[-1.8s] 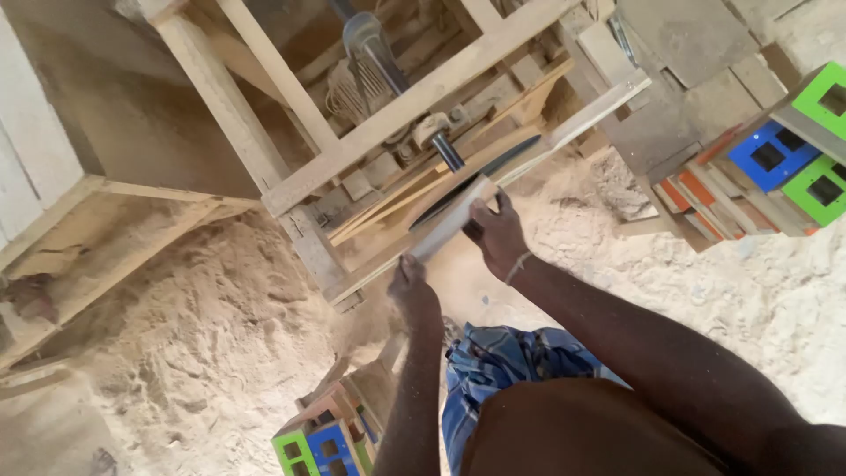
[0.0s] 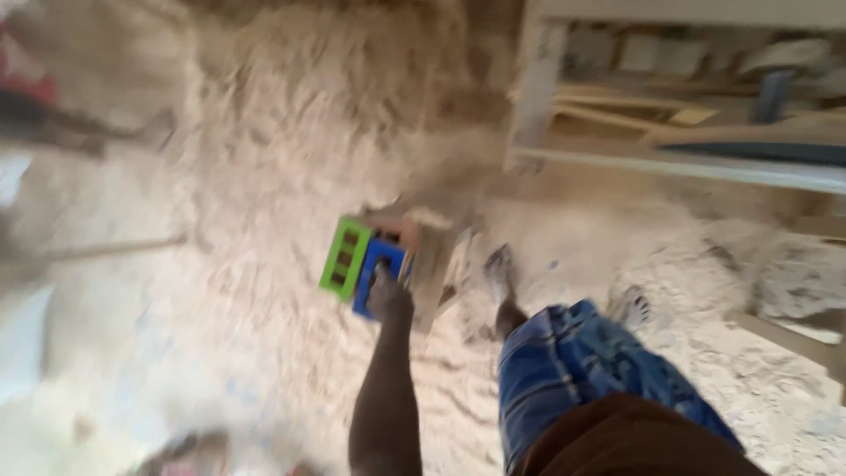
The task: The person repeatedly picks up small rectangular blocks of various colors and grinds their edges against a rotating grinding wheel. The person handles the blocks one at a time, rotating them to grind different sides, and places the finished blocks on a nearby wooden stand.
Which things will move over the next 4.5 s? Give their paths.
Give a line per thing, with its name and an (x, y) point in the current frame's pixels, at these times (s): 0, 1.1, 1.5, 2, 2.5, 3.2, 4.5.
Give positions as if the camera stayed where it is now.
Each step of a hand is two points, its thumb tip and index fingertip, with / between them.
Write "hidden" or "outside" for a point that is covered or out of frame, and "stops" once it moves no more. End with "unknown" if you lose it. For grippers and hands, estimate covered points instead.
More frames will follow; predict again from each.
blue-faced wooden block with square holes: (378, 276) outside outside outside outside outside outside
left hand: (405, 282)/(380, 264) (710, 189)/(686, 188) (799, 192)/(770, 195) (721, 252)/(698, 214) (603, 203)/(603, 204) (799, 218)/(784, 218) (794, 202)/(770, 202)

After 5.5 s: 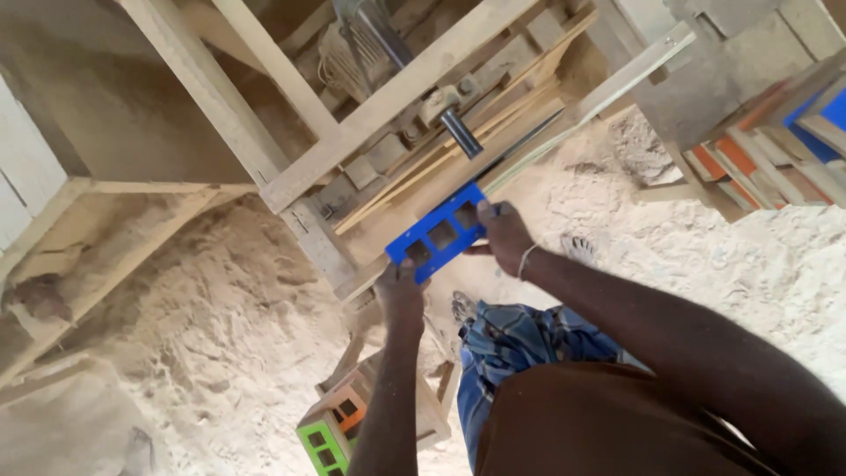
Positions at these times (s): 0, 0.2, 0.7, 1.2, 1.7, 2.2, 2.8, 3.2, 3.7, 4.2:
blue-faced wooden block with square holes: (440, 234) (474, 209) (551, 167) (454, 217) (503, 169) (637, 248) (677, 293) (564, 253) (444, 225) (530, 175)
left hand: (408, 258)/(413, 253) (444, 237)/(444, 232) (511, 205)/(503, 200) (418, 256)/(423, 257) (465, 208)/(469, 212) (610, 295)/(569, 239) (626, 331)/(588, 265) (522, 294)/(505, 267) (417, 251)/(421, 249) (496, 195)/(495, 194)
right hand: (481, 200)/(479, 211) (519, 174)/(512, 187) (599, 138)/(577, 149) (493, 190)/(488, 181) (554, 136)/(548, 142) (690, 196)/(668, 164) (644, 313)/(686, 244) (605, 228)/(595, 196) (480, 191)/(481, 204) (571, 139)/(559, 152)

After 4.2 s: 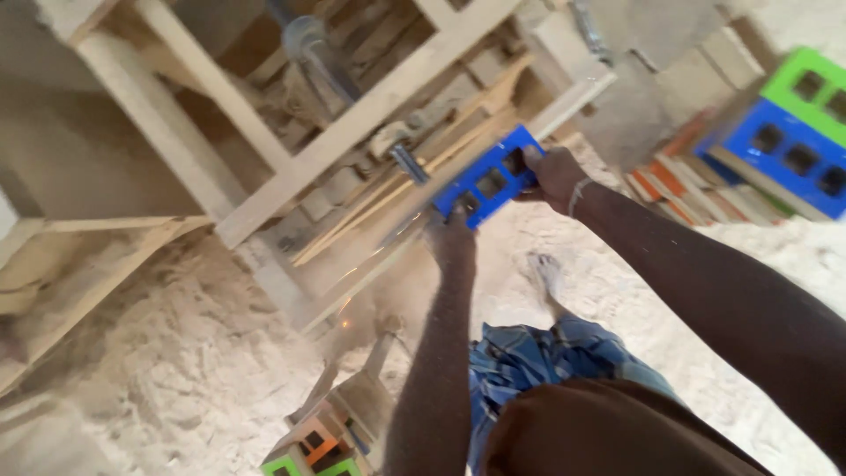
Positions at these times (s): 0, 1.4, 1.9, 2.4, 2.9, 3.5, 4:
blue-faced wooden block with square holes: (489, 181) hidden (801, 101) stops
green-faced wooden block with square holes: (280, 468) outside (305, 454) (377, 253) (350, 207) (471, 264) (404, 248)
left hand: (459, 201)/(458, 200) (315, 421)/(265, 438) (410, 308)/(390, 286) (405, 230)/(405, 226) (434, 204)/(432, 208) (451, 263)/(427, 244) (383, 281)/(387, 276)
right hand: (527, 145)/(517, 158) (527, 302)/(516, 282) (434, 283)/(427, 265) (423, 202)/(433, 218) (451, 177)/(456, 200) (492, 233)/(485, 196) (446, 216)/(442, 225)

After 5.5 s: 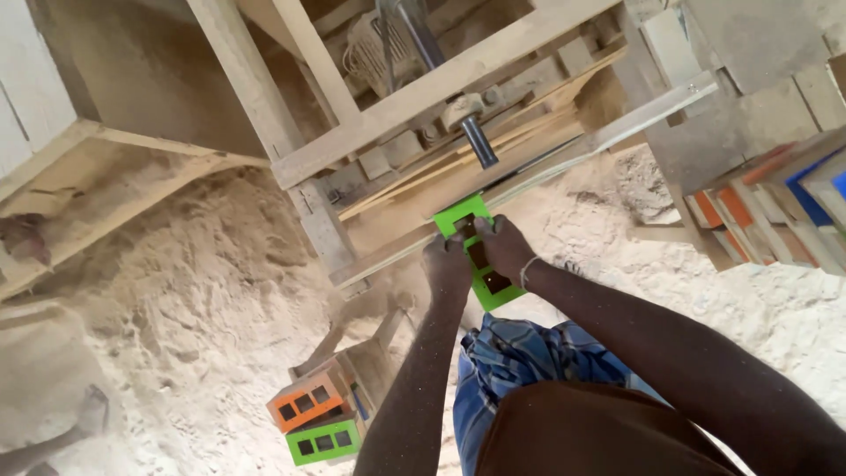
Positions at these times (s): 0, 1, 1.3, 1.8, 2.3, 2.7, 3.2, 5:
green-faced wooden block with square holes: (478, 254) (494, 266) (442, 245) (510, 205) (562, 196) (472, 220) (530, 173) hidden
green-faced wooden block with square holes: (324, 443) (324, 443) (324, 443) (324, 443) (324, 443) (324, 443) (324, 443) (292, 415)
left hand: (455, 234)/(455, 232) (453, 299)/(441, 283) (402, 266)/(408, 262) (470, 228)/(471, 222) (517, 225)/(501, 206) (430, 252)/(431, 248) (487, 212)/(485, 216) (336, 378)/(316, 418)
right hand: (477, 216)/(482, 228) (527, 247)/(521, 232) (480, 214)/(473, 225) (556, 174)/(541, 190) (625, 167)/(597, 177) (515, 204)/(514, 191) (579, 153)/(572, 153) unknown

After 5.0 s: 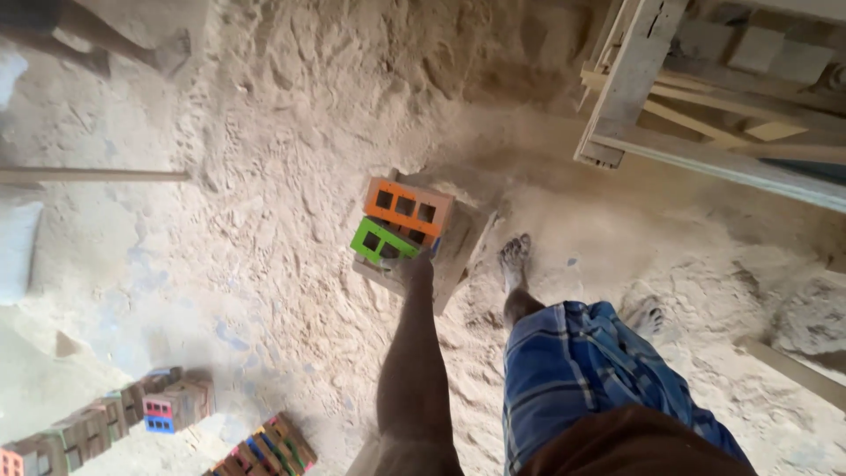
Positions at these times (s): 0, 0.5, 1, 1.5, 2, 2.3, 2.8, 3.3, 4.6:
green-faced wooden block with square holes: (386, 246) outside outside outside outside outside outside outside outside
left hand: (431, 249)/(380, 264) (678, 391)/(639, 331) (790, 232)/(784, 228) (809, 228)/(792, 231) outside (766, 305)/(765, 264) (647, 230)/(646, 230) (817, 273)/(806, 270) (845, 248)/(812, 245)

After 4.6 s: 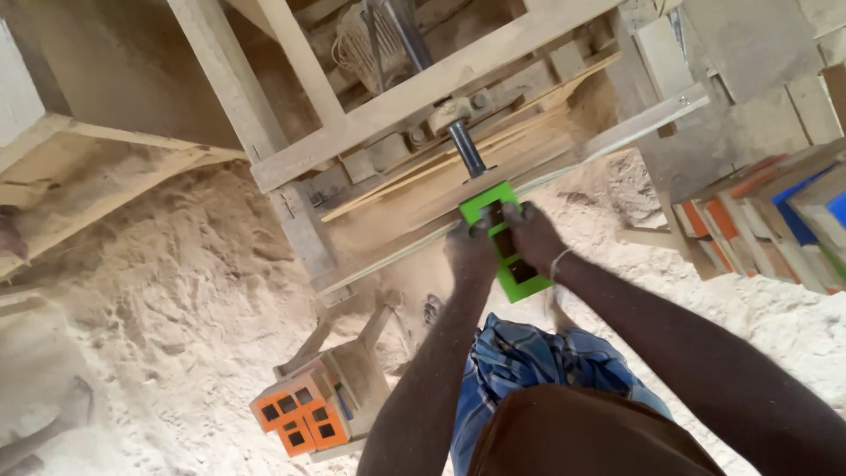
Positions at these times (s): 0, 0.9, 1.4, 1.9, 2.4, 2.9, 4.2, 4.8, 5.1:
green-faced wooden block with square holes: (505, 242) (425, 268) (511, 219) (544, 242) (443, 237) (558, 169) hidden hidden hidden
orange-faced wooden block with square holes: (287, 403) (287, 403) (287, 403) (287, 403) (287, 403) (287, 403) (303, 363) (452, 285) (475, 249)
left hand: (485, 217)/(480, 220) (390, 297)/(398, 289) (470, 243)/(467, 237) (494, 272)/(474, 245) (403, 271)/(412, 264) (504, 214)/(503, 210) (326, 350)/(292, 355) (430, 269)/(433, 259) (454, 233)/(451, 232)
right hand: (509, 203)/(513, 221) (472, 243)/(463, 250) (559, 193)/(541, 204) (612, 202)/(579, 202) (493, 217)/(486, 210) (612, 144)/(601, 142) (548, 344)/(537, 313) (460, 245)/(455, 250) (478, 210)/(482, 228)

